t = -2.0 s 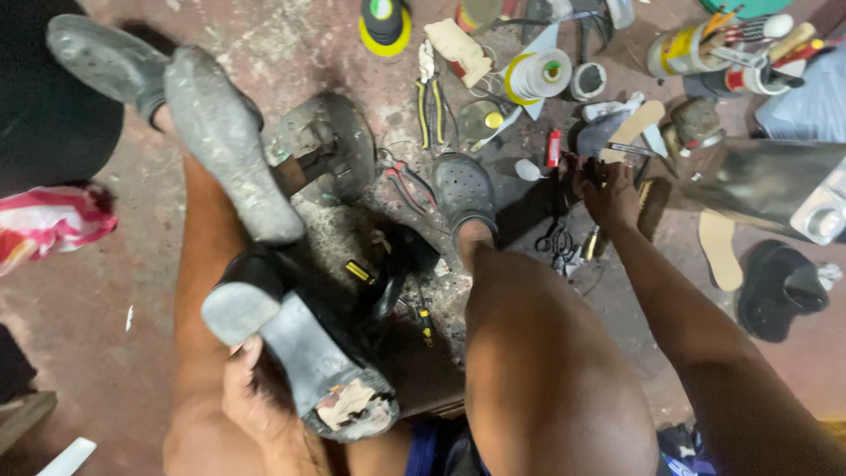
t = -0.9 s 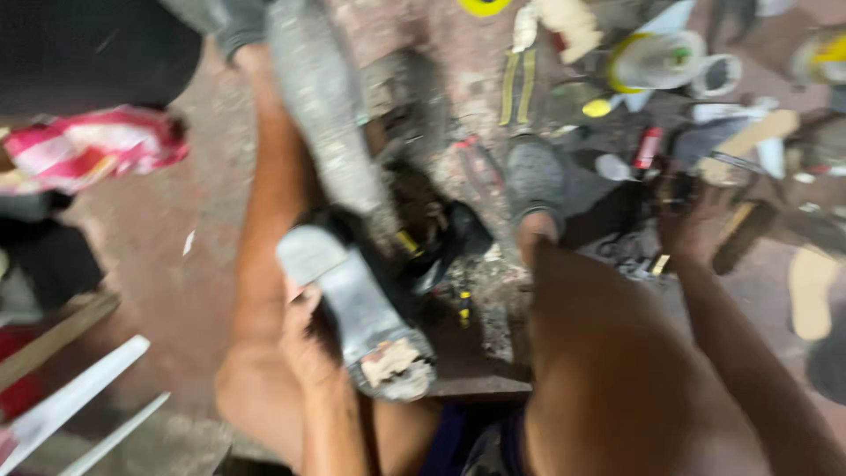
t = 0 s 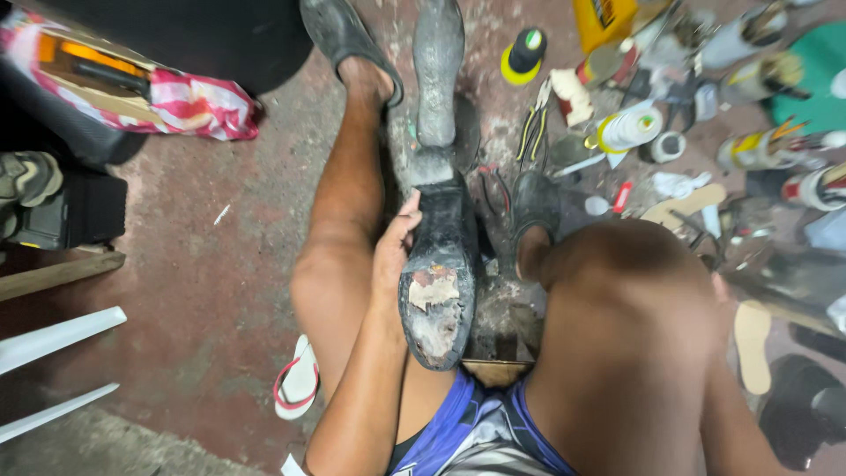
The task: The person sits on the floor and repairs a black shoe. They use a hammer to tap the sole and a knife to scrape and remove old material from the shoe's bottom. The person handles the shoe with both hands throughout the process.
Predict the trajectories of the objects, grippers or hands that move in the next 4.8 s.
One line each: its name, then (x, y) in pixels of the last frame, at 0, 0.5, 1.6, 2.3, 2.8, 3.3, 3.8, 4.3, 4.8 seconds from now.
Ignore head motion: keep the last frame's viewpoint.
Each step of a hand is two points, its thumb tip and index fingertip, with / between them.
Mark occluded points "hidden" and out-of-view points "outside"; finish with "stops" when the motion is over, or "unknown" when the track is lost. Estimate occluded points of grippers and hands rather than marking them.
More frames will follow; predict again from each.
black heeled shoe with worn sole: (438, 262) (476, 322) (590, 324) (622, 313) (644, 252) (710, 336) (660, 338) (661, 350) (666, 340)
broad dark cobbler's knife: (739, 239) outside outside outside outside outside hidden outside outside
left hand: (416, 219)/(429, 186) (435, 287)/(421, 229) (527, 318)/(482, 246) (527, 344)/(486, 267) (560, 360)/(487, 289) (550, 411)/(533, 363) (550, 408)/(503, 380) (520, 399)/(513, 393) (513, 394)/(517, 375)
right hand: (704, 279)/(698, 290) outside (602, 415)/(774, 355) unknown

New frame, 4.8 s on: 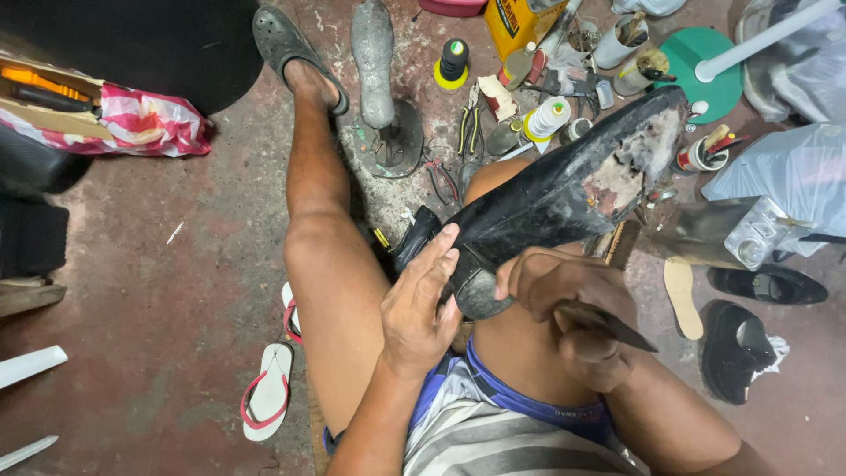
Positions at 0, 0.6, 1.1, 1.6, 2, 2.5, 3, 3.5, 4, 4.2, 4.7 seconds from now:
black heeled shoe with worn sole: (555, 201) (583, 177) (577, 160) (580, 161) (512, 174) (532, 173) (536, 176) (529, 177) (528, 181) (521, 179) (536, 188)
broad dark cobbler's knife: (575, 311) (529, 179) (526, 161) (535, 171) (564, 191) (583, 224) (592, 238) (579, 231) (585, 229) (578, 223) (584, 310)
left hand: (455, 284)/(451, 253) (483, 292)/(456, 224) (484, 277)/(452, 217) (486, 278)/(452, 222) (480, 270)/(452, 225) (475, 266)/(454, 228) (473, 264)/(454, 229) (475, 262)/(456, 235) (477, 262)/(456, 235) (475, 263)/(453, 233) (456, 288)/(432, 246)
right hand: (594, 349)/(541, 314) (561, 196)/(493, 210) (560, 188)/(498, 218) (570, 186)/(502, 212) (604, 232)/(519, 234) (613, 276)/(529, 250) (615, 289)/(532, 258) (606, 283)/(524, 259) (612, 276)/(529, 259) (609, 269)/(526, 261) (614, 350)/(535, 315)

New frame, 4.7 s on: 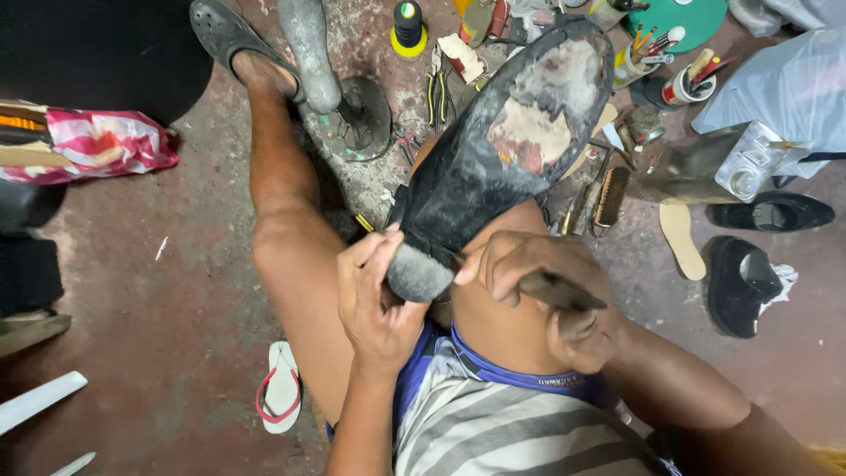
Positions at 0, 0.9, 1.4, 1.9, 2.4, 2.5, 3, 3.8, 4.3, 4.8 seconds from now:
black heeled shoe with worn sole: (496, 159) (514, 187) (508, 189) (510, 189) (510, 186) (510, 189) (510, 186) (504, 185) (488, 165) (345, 124)
broad dark cobbler's knife: (545, 286) (589, 327) (553, 304) (535, 305) (573, 321) (607, 342) (573, 327) (547, 312) (702, 307) (551, 204)
left hand: (430, 274)/(395, 236) (436, 293)/(419, 273) (432, 291)/(429, 269) (431, 289)/(429, 263) (429, 287)/(430, 270) (429, 288)/(429, 268) (431, 285)/(432, 267) (437, 284)/(416, 256) (414, 278)/(375, 240) (330, 243)/(309, 217)
right hand: (571, 328)/(501, 295) (654, 373)/(524, 319) (603, 344)/(508, 303) (548, 345)/(496, 301) (652, 370)/(539, 325) (683, 395)/(562, 343) (633, 377)/(517, 314) (561, 349)/(500, 305) (789, 339)/(666, 314) (558, 211)/(558, 206)

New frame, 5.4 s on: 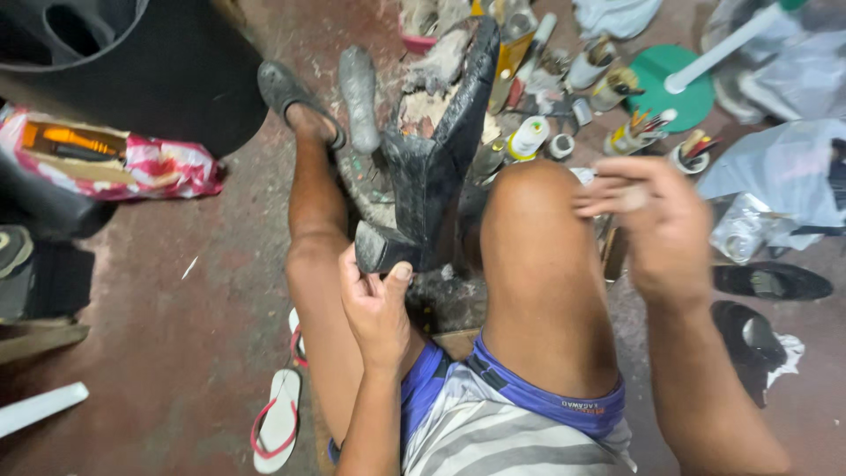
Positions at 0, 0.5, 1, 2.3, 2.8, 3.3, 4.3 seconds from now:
black heeled shoe with worn sole: (434, 165) (456, 187) (463, 188) (480, 197) (449, 194) (448, 192) (441, 182)
left hand: (407, 264)/(378, 239) (396, 251)/(383, 219) (459, 220)/(440, 200) (467, 222)/(451, 215) (449, 219)/(437, 207) (453, 243)/(454, 234) (435, 229)/(431, 213)
right hand: (618, 196)/(596, 175) (472, 188)/(454, 175) (458, 199)/(452, 197) (477, 173)/(467, 181) (452, 203)/(444, 202) (456, 191)/(460, 179) (471, 183)/(463, 163)

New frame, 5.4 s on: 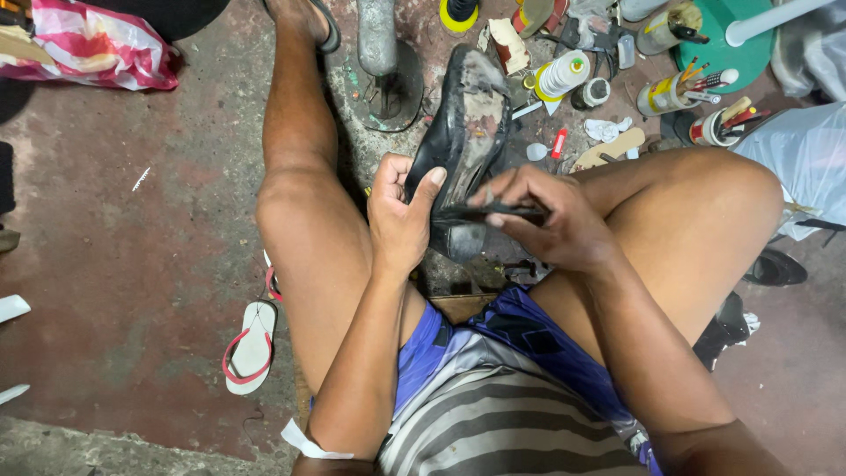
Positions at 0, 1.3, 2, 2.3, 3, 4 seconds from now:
black heeled shoe with worn sole: (460, 152) (500, 163) (407, 99) (376, 135) (410, 228) (349, 180)
left hand: (439, 172)/(426, 175) (480, 255)/(479, 189) (464, 207)/(411, 135) (364, 192)/(398, 149) (373, 197)/(402, 186) (345, 180)/(374, 167)
right hand: (484, 221)/(501, 209) (524, 214)/(525, 202) (483, 234)/(501, 161) (494, 228)/(502, 165) (569, 204)/(557, 135) (504, 249)/(513, 221)

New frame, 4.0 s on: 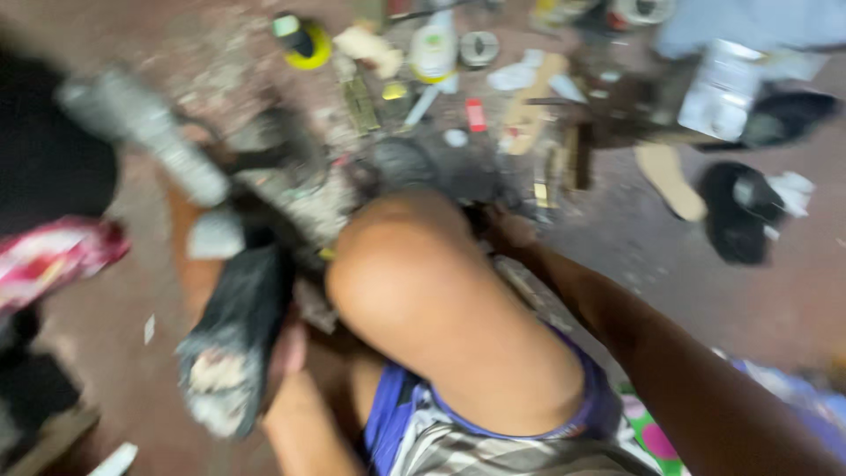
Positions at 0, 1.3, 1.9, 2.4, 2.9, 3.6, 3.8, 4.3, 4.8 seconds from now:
black heeled shoe with worn sole: (238, 324) (215, 377) (265, 350) (277, 455) (293, 453) (299, 424) (272, 432) (326, 380) (313, 442)
broad dark cobbler's knife: hidden hidden (568, 168) outside outside (422, 466) (387, 474) (356, 451) outside
left hand: (234, 327)/(260, 293) (215, 318)/(240, 282) (239, 297)/(263, 258) (203, 446)/(228, 335) (217, 438)/(210, 359) (333, 331)/(301, 304) (301, 338)/(287, 293) (333, 330)/(300, 255) (386, 355)/(276, 329)
right hand: (478, 244)/(473, 212) (469, 223)/(473, 206) (554, 184)/(547, 168) outside outside/(353, 472) outside/(374, 465) outside/(352, 468) outside/(328, 451) outside

